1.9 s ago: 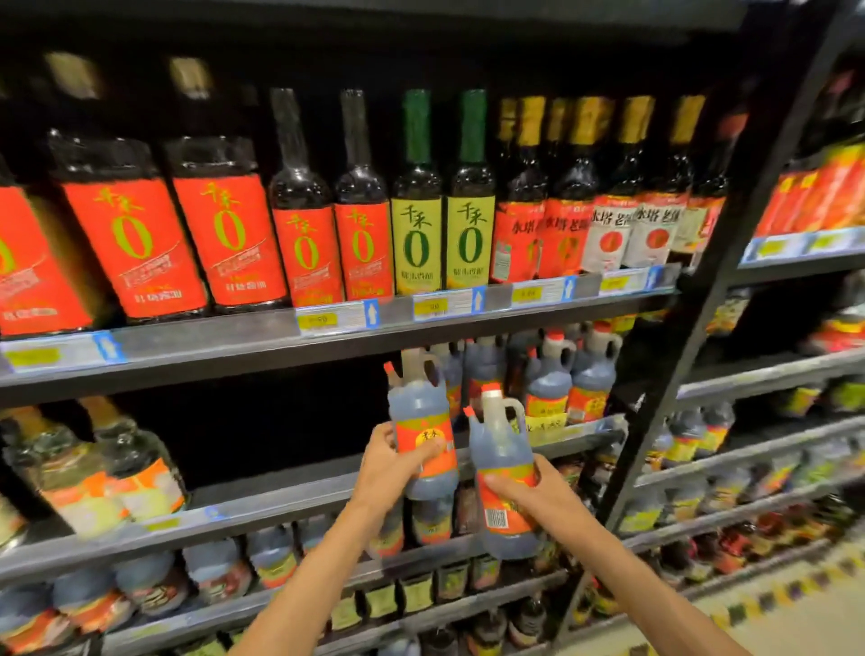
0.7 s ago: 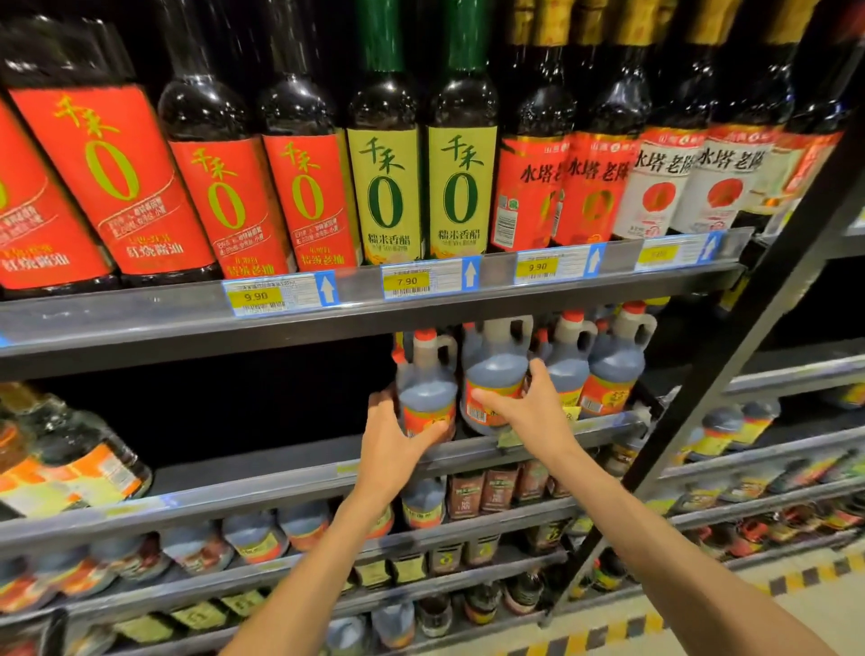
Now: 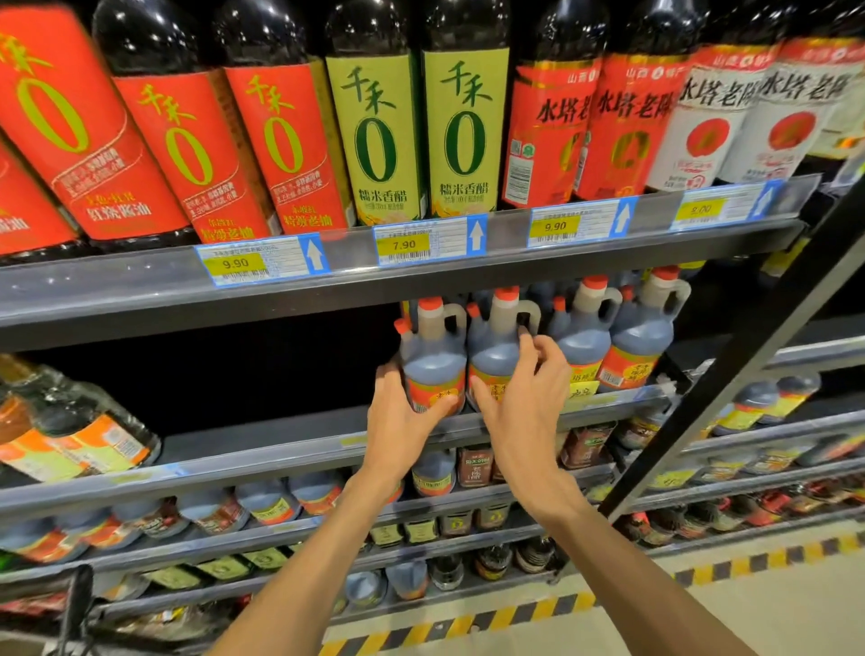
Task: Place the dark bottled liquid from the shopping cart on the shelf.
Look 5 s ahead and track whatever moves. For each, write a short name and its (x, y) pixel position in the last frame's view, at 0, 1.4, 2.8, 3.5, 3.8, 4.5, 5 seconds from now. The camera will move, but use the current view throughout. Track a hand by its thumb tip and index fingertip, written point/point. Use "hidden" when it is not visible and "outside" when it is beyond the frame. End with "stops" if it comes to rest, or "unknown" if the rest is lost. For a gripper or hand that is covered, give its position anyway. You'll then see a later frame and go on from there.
dark vinegar jug with orange label: (499, 352) (510, 352) (510, 367) stops
left hand: (453, 394)/(415, 371) (462, 397)/(432, 369) outside outside outside outside outside
right hand: (478, 373)/(523, 338) (503, 378)/(541, 331) outside/(208, 586) outside outside outside outside

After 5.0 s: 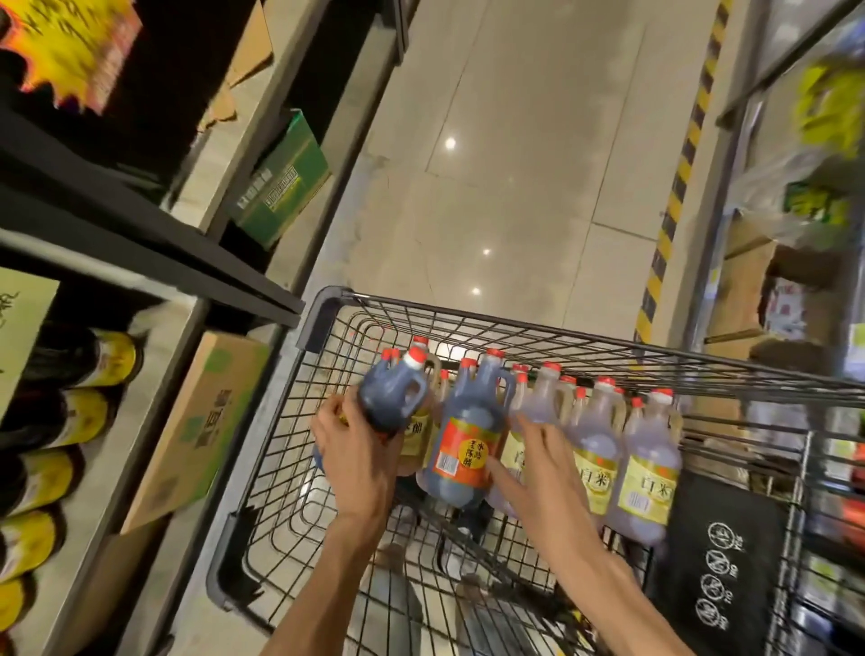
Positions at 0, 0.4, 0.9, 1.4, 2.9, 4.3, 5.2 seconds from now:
dark vinegar jug with orange label: (388, 399) (366, 421) (363, 430) (404, 436) hidden hidden hidden
dark vinegar jug with orange label: (466, 436) (460, 433) (437, 425) (512, 507) hidden hidden hidden
left hand: (403, 437)/(356, 395) (393, 456)/(336, 410) (392, 471)/(343, 420) (429, 506)/(419, 442) unknown
right hand: (488, 460)/(514, 412) (434, 426)/(494, 396) (402, 439)/(451, 421) (466, 528)/(525, 494) unknown

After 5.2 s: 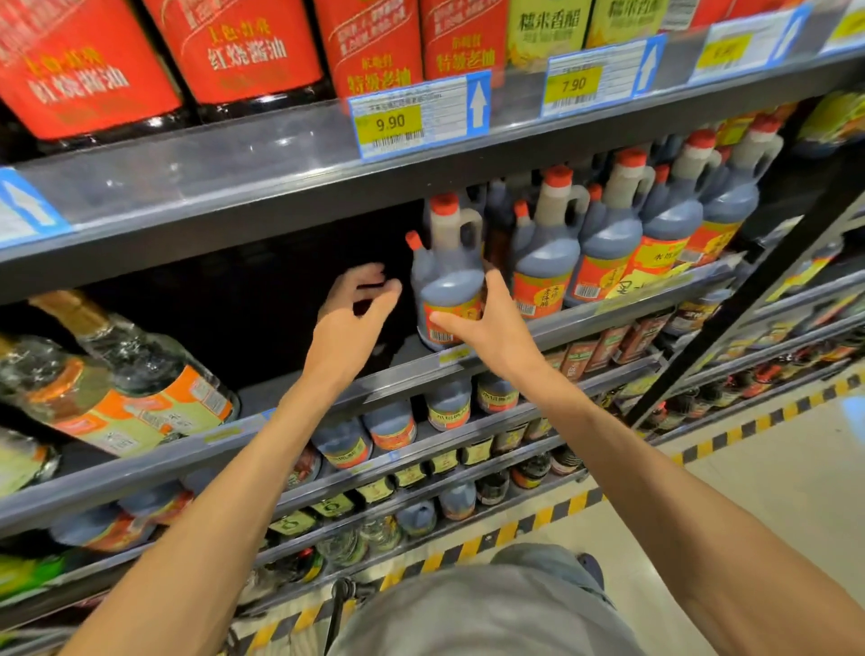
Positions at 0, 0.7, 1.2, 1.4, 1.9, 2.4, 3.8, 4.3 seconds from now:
dark vinegar jug with orange label: (449, 281) (477, 272) (479, 272) (478, 271) (477, 281) stops
left hand: (394, 284)/(384, 268) (503, 304)/(446, 260) (502, 302)/(444, 263) (498, 303)/(447, 265) (384, 424)/(332, 383) outside outside outside
right hand: (430, 318)/(463, 289) (539, 331)/(549, 300) (520, 382)/(527, 328) (527, 398)/(535, 339) (476, 447)/(449, 384) outside outside outside

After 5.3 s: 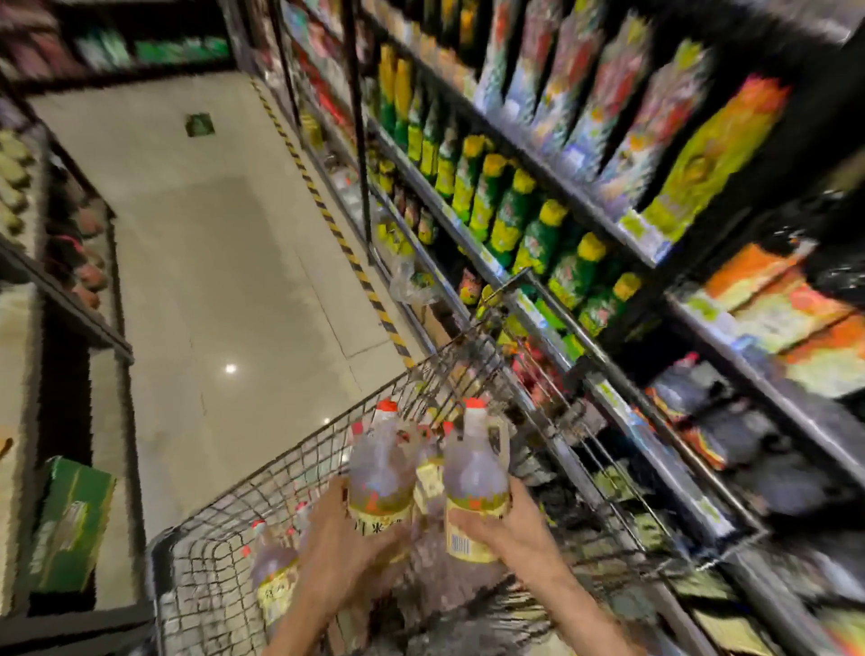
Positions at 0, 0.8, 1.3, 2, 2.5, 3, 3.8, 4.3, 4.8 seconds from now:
white rice vinegar jug with yellow label: (381, 494) outside outside outside outside outside outside outside outside
white rice vinegar jug with yellow label: (474, 487) outside hidden hidden outside outside outside outside outside
left hand: (422, 526)/(381, 489) outside outside outside outside outside outside outside outside
right hand: (451, 524)/(471, 478) outside outside outside outside outside outside outside outside

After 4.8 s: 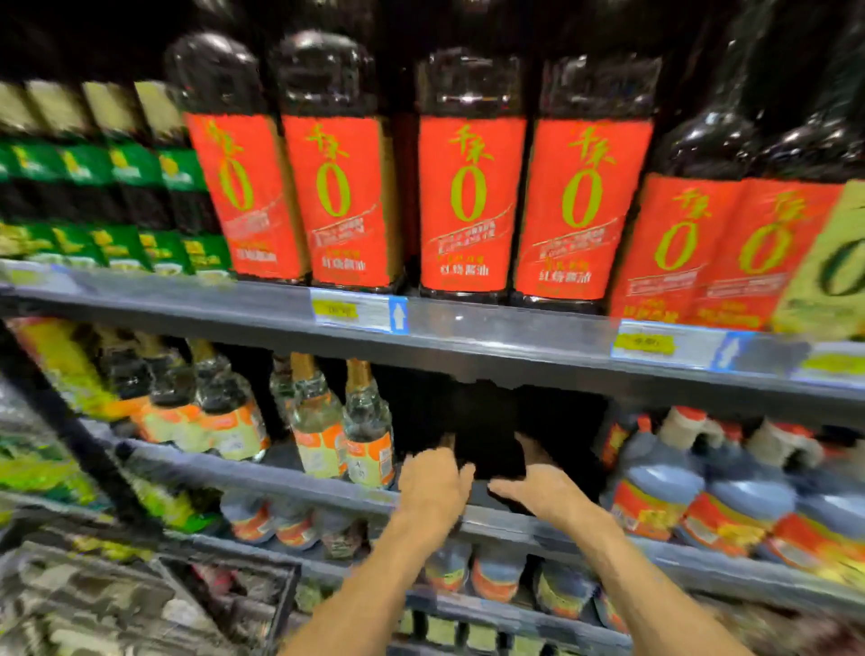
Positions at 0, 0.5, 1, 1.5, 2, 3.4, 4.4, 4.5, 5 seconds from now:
white rice vinegar jug with yellow label: hidden hidden outside outside outside outside (419, 622) (456, 576) (460, 417)
white rice vinegar jug with yellow label: hidden outside outside outside outside outside (515, 561) (540, 531) (533, 438)
left hand: (467, 463)/(444, 453) (262, 610)/(234, 556) outside outside outside outside (461, 563)/(408, 514) (481, 523)/(442, 489) (494, 438)/(446, 399)
right hand: (490, 485)/(509, 457) (328, 615)/(317, 504) outside outside outside outside (484, 561)/(517, 520) (511, 529)/(539, 503) (513, 447)/(548, 412)

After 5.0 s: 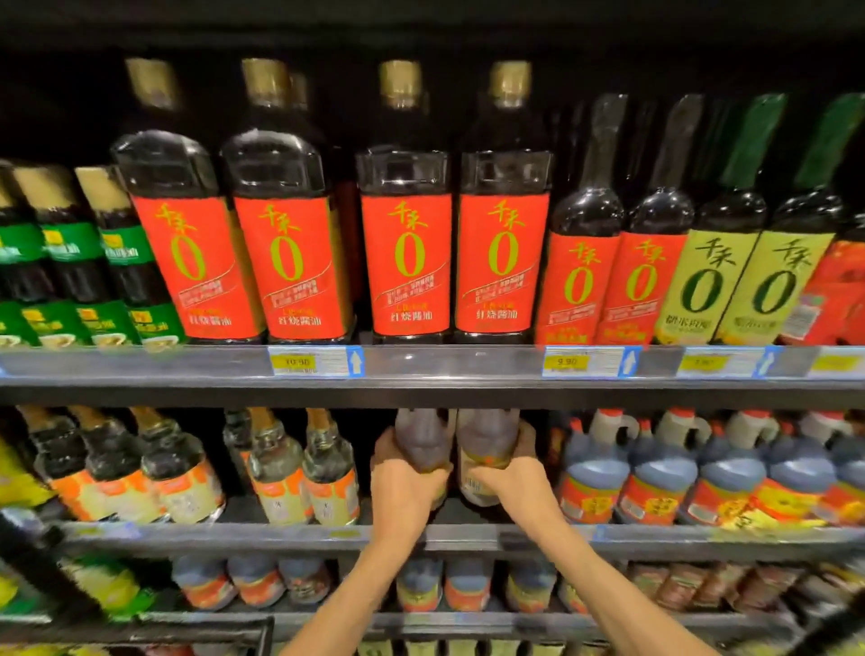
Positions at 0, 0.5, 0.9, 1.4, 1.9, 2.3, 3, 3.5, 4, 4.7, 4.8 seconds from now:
white rice vinegar jug with yellow label: (423, 449) (422, 452) (422, 433) (416, 421) (417, 420) (417, 423) (417, 423) hidden hidden hidden hidden
white rice vinegar jug with yellow label: (487, 453) (482, 449) (464, 409) (455, 395) (454, 399) (460, 411) (460, 411) hidden hidden hidden hidden
left hand: (452, 459)/(405, 428) (443, 487)/(402, 472) (432, 445)/(393, 423) (426, 427)/(394, 409) (427, 427)/(396, 409) (430, 431)/(387, 404) (407, 534)/(376, 486) outside outside outside outside
right hand: (470, 464)/(497, 427) (476, 493)/(511, 495) (452, 449)/(482, 423) (457, 437)/(480, 407) (455, 430)/(476, 410) (450, 433)/(480, 403) (421, 545)/(426, 473) outside outside outside outside

